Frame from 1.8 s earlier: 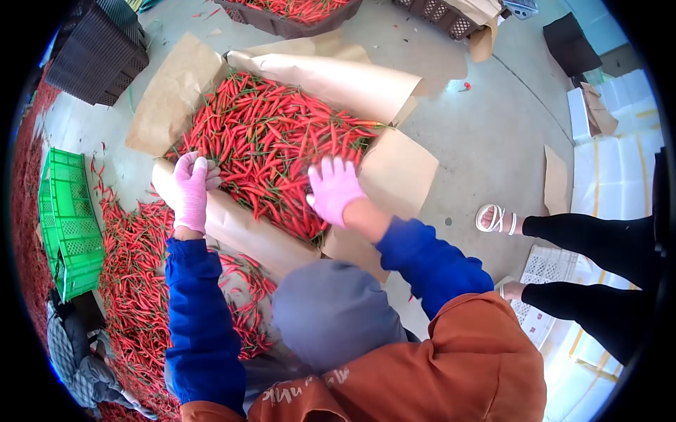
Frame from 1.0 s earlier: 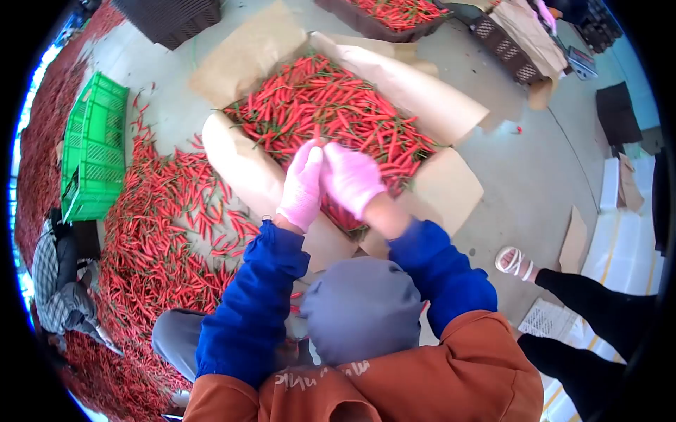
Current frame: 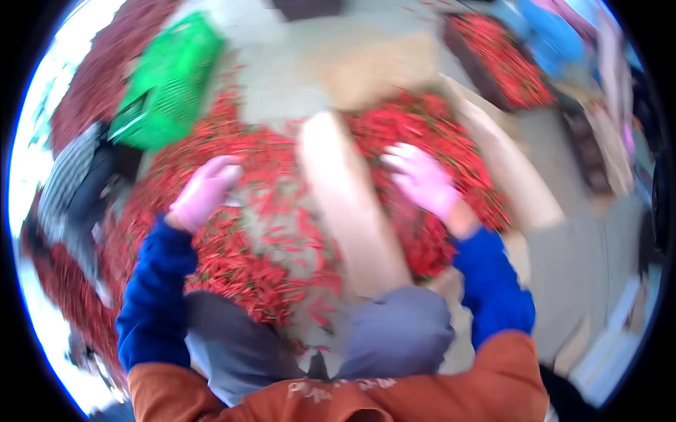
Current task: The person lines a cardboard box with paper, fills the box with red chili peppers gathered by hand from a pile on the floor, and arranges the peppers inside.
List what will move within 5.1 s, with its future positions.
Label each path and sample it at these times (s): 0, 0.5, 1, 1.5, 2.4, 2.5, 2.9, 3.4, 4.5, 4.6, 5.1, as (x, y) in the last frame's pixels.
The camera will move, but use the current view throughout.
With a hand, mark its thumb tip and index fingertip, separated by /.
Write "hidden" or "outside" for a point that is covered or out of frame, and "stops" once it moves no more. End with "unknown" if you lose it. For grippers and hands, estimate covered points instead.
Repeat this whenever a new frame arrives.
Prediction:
left hand: (238, 168)/(244, 164) (96, 103)/(97, 87) (313, 153)/(326, 135) (361, 127)/(361, 124) (374, 149)/(398, 134) (360, 135)/(385, 118) (170, 220)/(160, 207) (179, 283)/(167, 279) (192, 286)/(183, 276) (193, 286)/(183, 275) (182, 278)/(178, 269)
right hand: (402, 177)/(392, 159) (431, 164)/(432, 143) (442, 241)/(446, 220) (480, 171)/(481, 161) (456, 204)/(455, 174) (467, 211)/(465, 188) (295, 185)/(295, 165) (226, 245)/(243, 236) (194, 242)/(195, 238) (182, 224)/(184, 222) (229, 254)/(239, 259)

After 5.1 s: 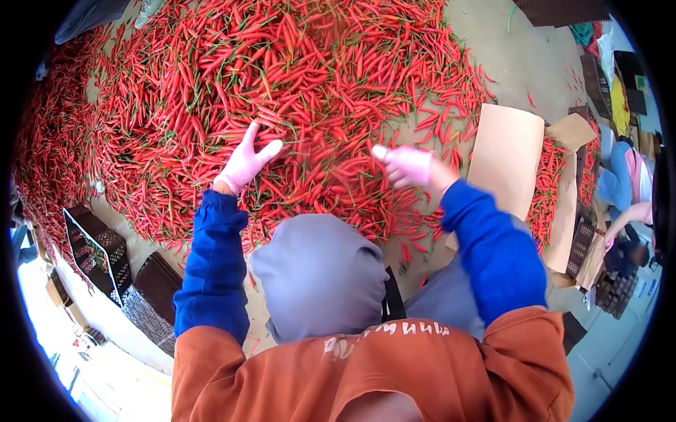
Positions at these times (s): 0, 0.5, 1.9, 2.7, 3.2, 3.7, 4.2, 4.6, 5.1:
handful of red chili peppers: (315, 169) (318, 164) (570, 209) hidden hidden hidden hidden hidden hidden
left hand: (280, 145)/(257, 121) (316, 148)/(298, 126) (575, 193)/(581, 172) (530, 205)/(530, 200) (546, 206)/(549, 200) (557, 186)/(550, 182) (565, 121)/(568, 113) (532, 146)/(529, 134) (546, 153)/(548, 138)
right hand: (380, 152)/(381, 162) (345, 152)/(339, 151) (574, 224)/(572, 213) (544, 236)/(548, 227) (551, 220)/(549, 220) (532, 221)/(541, 207) (520, 246)/(521, 241) (547, 235)/(549, 228) (532, 222)/(537, 208)

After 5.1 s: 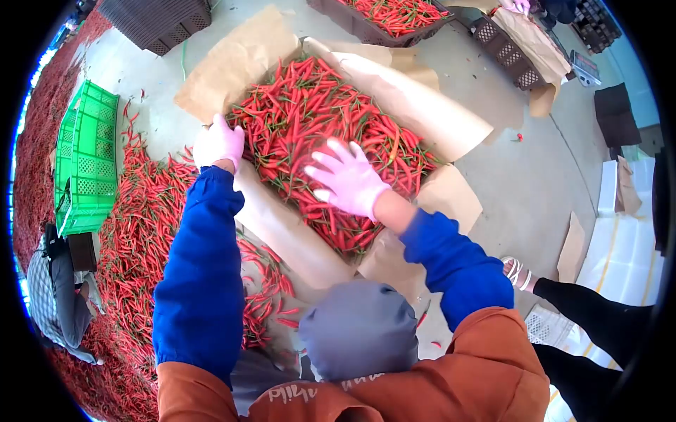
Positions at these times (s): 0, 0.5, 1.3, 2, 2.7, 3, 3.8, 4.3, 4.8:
handful of red chili peppers: hidden hidden hidden (142, 261) (148, 312) (103, 275) hidden hidden hidden
left hand: (240, 128)/(227, 116) (258, 139)/(265, 120) (127, 287)/(116, 289) (131, 271)/(116, 270) (129, 293)/(135, 284) (91, 273)/(96, 256) (263, 107)/(248, 84) (251, 146)/(259, 118) (223, 172)/(228, 152)
right hand: (319, 194)/(311, 169) (380, 176)/(378, 166) (168, 201)/(173, 168) (137, 234)/(153, 219) (127, 294)/(131, 296) (88, 281)/(94, 284) (403, 187)/(406, 168) (380, 162)/(374, 138) (310, 178)/(318, 176)

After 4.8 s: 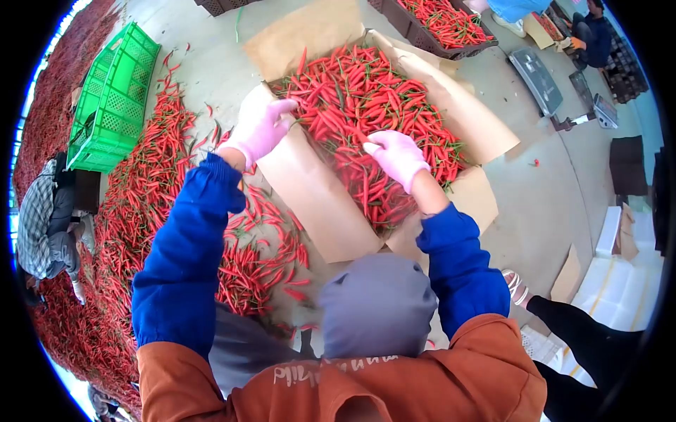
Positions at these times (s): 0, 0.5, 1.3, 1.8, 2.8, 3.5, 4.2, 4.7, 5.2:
single red chili pepper: hidden hidden (276, 148) (321, 147) (307, 149) (315, 150) (311, 127) (265, 155) hidden
left hand: (286, 121)/(294, 105) (284, 134)/(295, 136) (291, 146)/(292, 147) (350, 147)/(357, 144) (322, 149)/(326, 140) (330, 152)/(335, 143) (319, 126)/(325, 125) (257, 168)/(266, 156) (71, 228)/(56, 227)
right hand: (367, 146)/(372, 147) (358, 175)/(359, 163) (369, 168)/(374, 157) (416, 137)/(406, 125) (391, 145)/(383, 144) (436, 128)/(433, 128) (387, 195)/(386, 168) (434, 170)/(436, 146) (229, 188)/(216, 156)

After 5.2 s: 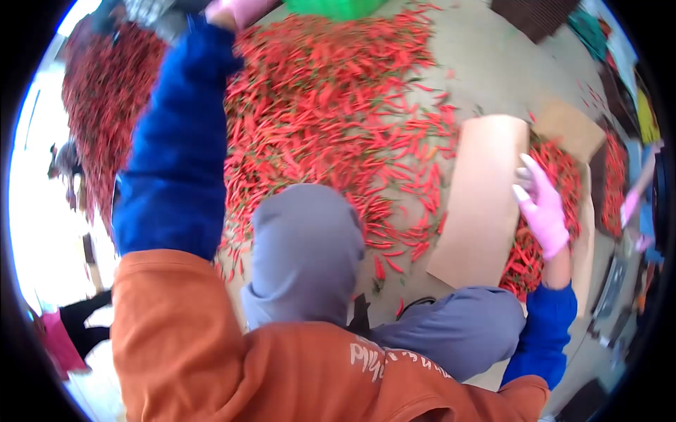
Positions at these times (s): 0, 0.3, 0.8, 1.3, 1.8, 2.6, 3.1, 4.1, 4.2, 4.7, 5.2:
handful of red chili peppers: hidden (296, 216) (307, 184) (276, 133) (323, 80) hidden hidden hidden hidden hidden hidden
left hand: (274, 8)/outside (217, 218)/(209, 224) (267, 171)/(265, 169) (257, 147)/(253, 136) (288, 82)/(292, 58) (550, 163)/(559, 154) (524, 208)/(530, 191) (532, 183)/(529, 159) (533, 200)/(531, 172) (541, 188)/(551, 165) (521, 179)/(532, 157)
right hand: (493, 181)/(498, 146) (382, 181)/(402, 170) (315, 141)/(326, 144) (271, 110)/(278, 101) (344, 52)/(369, 38) (549, 275)/(554, 271) (560, 184)/(568, 175) (562, 250)/(567, 235) (567, 211)/(574, 198) (559, 198)/(571, 180) (552, 257)/(559, 242)

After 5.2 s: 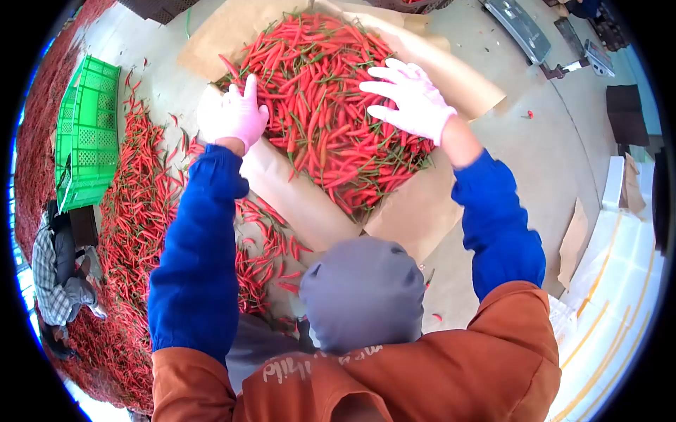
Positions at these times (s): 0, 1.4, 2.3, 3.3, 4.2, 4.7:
paper-lined box of chili peppers: (333, 108) (337, 102) (457, 91) (457, 99) stops
left hand: (262, 108)/(248, 80) (263, 141)/(262, 144) (415, 105)/(406, 90) (139, 201)/(139, 198) (148, 209)/(152, 205) (148, 213)/(151, 207)
right hand: (373, 116)/(365, 93) (410, 172)/(413, 178) (522, 155)/(521, 158) (171, 192)/(168, 158) (224, 198)/(232, 170) (228, 200)/(234, 177)

